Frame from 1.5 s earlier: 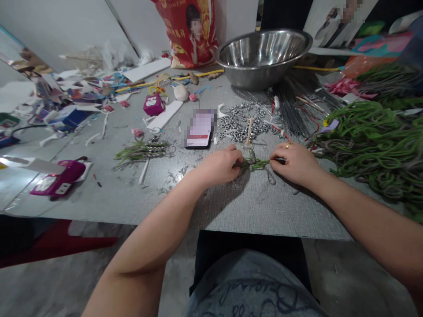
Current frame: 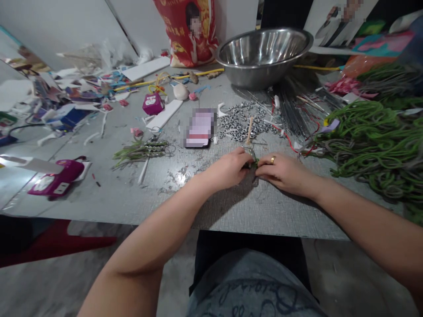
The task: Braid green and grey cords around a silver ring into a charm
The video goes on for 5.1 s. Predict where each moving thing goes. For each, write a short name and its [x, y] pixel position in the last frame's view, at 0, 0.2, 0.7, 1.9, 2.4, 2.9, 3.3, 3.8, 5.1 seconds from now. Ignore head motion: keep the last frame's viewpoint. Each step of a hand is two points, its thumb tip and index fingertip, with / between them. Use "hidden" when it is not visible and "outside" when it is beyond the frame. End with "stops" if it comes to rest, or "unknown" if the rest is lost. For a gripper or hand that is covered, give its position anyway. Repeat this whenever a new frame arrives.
left hand: [245, 170]/[252, 166] [244, 168]/[251, 164] [250, 171]/[252, 169] [249, 170]/[251, 168] [251, 168]/[253, 166] [251, 171]/[254, 168] [252, 171]/[254, 168] [253, 169]/[255, 169] [261, 177]/[253, 166]
right hand: [259, 175]/[254, 178] [259, 172]/[257, 176] [258, 162]/[255, 164] [258, 171]/[259, 172] [260, 168]/[260, 172] [262, 170]/[261, 171] [261, 170]/[261, 172] [264, 168]/[260, 169] [260, 157]/[260, 160]

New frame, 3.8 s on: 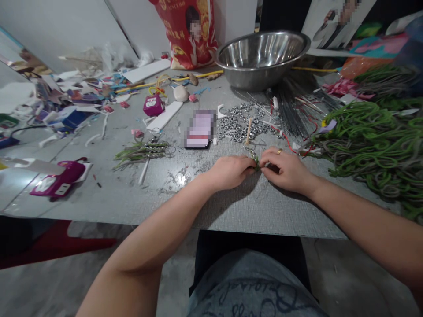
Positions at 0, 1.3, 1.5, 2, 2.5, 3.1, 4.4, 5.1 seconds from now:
left hand: [252, 170]/[254, 170] [260, 177]/[252, 166] [263, 183]/[252, 166] [263, 186]/[253, 163] [259, 177]/[251, 165] [237, 166]/[247, 165] [253, 167]/[254, 163] [252, 163]/[251, 165]
right hand: [263, 168]/[259, 169] [259, 158]/[259, 161] [262, 153]/[261, 156] [268, 147]/[268, 152] [260, 159]/[257, 160] [260, 171]/[252, 169] [257, 158]/[257, 162] [267, 145]/[267, 152]

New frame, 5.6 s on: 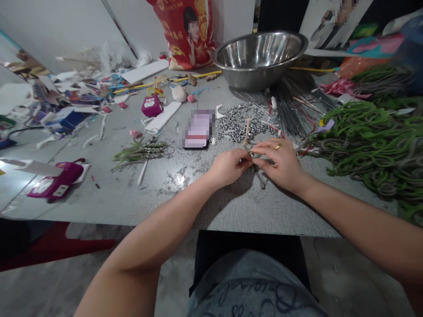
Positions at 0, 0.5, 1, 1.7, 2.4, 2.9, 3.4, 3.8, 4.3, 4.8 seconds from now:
right hand: [253, 159]/[250, 154] [274, 138]/[274, 150] [255, 157]/[256, 160] [255, 158]/[254, 161] [255, 159]/[251, 161] [255, 159]/[252, 162] [253, 171]/[254, 169] stops

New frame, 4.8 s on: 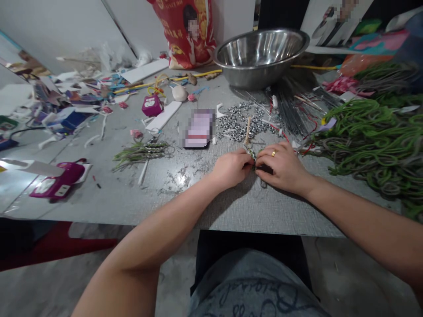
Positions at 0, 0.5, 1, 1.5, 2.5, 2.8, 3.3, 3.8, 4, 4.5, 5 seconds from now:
left hand: [248, 165]/[252, 167] [248, 168]/[250, 170] [246, 165]/[250, 169] [247, 166]/[251, 169] [249, 167]/[248, 167] [250, 166]/[247, 167] [254, 168]/[248, 166] [256, 169]/[248, 152] [256, 170]/[245, 151] [256, 171]/[241, 150] [257, 172]/[237, 148]
right hand: [256, 169]/[257, 168] [256, 168]/[257, 168] [254, 172]/[254, 173] [254, 173]/[254, 175] [257, 176]/[255, 180] [256, 177]/[254, 179] [256, 165]/[247, 162] [257, 164]/[249, 149] [257, 164]/[254, 146] [256, 164]/[260, 150] [256, 166]/[269, 147]

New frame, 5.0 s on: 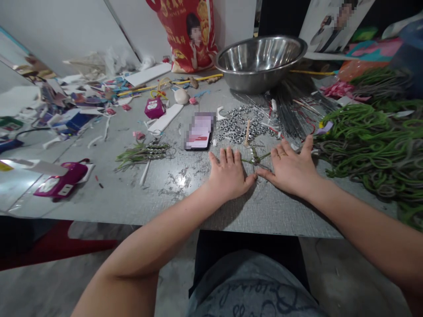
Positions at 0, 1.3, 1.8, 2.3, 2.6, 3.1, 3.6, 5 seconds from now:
left hand: [256, 173]/[237, 150] [245, 159]/[245, 162] [241, 167]/[246, 165] [244, 169]/[246, 167] [243, 172]/[247, 166] [245, 176]/[250, 165] [254, 174]/[245, 169] [249, 166]/[240, 166]
right hand: [256, 168]/[268, 150] [259, 162]/[258, 163] [264, 168]/[256, 162] [260, 167]/[256, 164] [260, 171]/[255, 165] [259, 175]/[254, 165] [259, 171]/[260, 169] [259, 170]/[262, 170]

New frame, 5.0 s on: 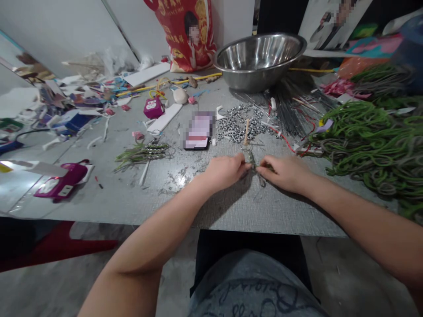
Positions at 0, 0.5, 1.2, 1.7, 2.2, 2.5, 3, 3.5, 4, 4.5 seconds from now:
green and grey cord charm with silver ring: [252, 163] [253, 163] [252, 164] [252, 167] [255, 166] [255, 167] [256, 164] [247, 143] [242, 145] [250, 147]
left hand: [248, 166]/[240, 165] [240, 167]/[238, 169] [247, 171]/[242, 171] [240, 180]/[238, 185] [252, 184]/[235, 191] [247, 172]/[228, 189] [244, 155]/[241, 163] [240, 140]/[238, 133] [242, 138]/[241, 127] [250, 151]/[253, 157]
right hand: [259, 169]/[262, 169] [262, 166]/[263, 168] [259, 169]/[260, 170] [266, 177]/[270, 181] [260, 180]/[277, 186] [263, 148]/[263, 151] [253, 144]/[254, 149] [255, 127]/[257, 130] [246, 125]/[254, 130] [273, 129]/[277, 131]

